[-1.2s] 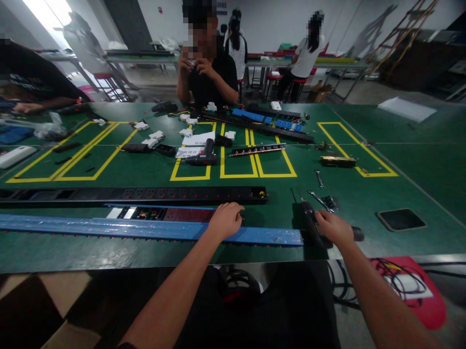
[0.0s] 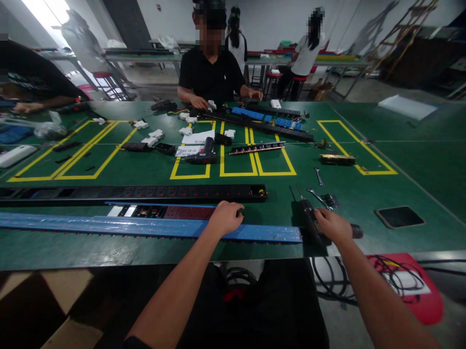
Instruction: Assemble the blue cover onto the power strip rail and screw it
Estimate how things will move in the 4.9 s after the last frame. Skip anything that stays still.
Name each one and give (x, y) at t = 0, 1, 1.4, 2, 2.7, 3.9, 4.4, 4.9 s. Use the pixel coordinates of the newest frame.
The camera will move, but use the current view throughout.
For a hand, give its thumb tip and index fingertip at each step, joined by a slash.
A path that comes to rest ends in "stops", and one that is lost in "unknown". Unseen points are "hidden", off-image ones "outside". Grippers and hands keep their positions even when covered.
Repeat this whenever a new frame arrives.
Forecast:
left hand: (240, 213)/(244, 209) (241, 214)/(244, 210) (241, 213)/(244, 210) (238, 213)/(241, 216) (242, 249)/(248, 253) stops
right hand: (315, 210)/(315, 214) (317, 211)/(316, 209) (307, 221)/(301, 219) (292, 227)/(286, 227) (292, 213)/(286, 211) (291, 235)/(290, 235) stops

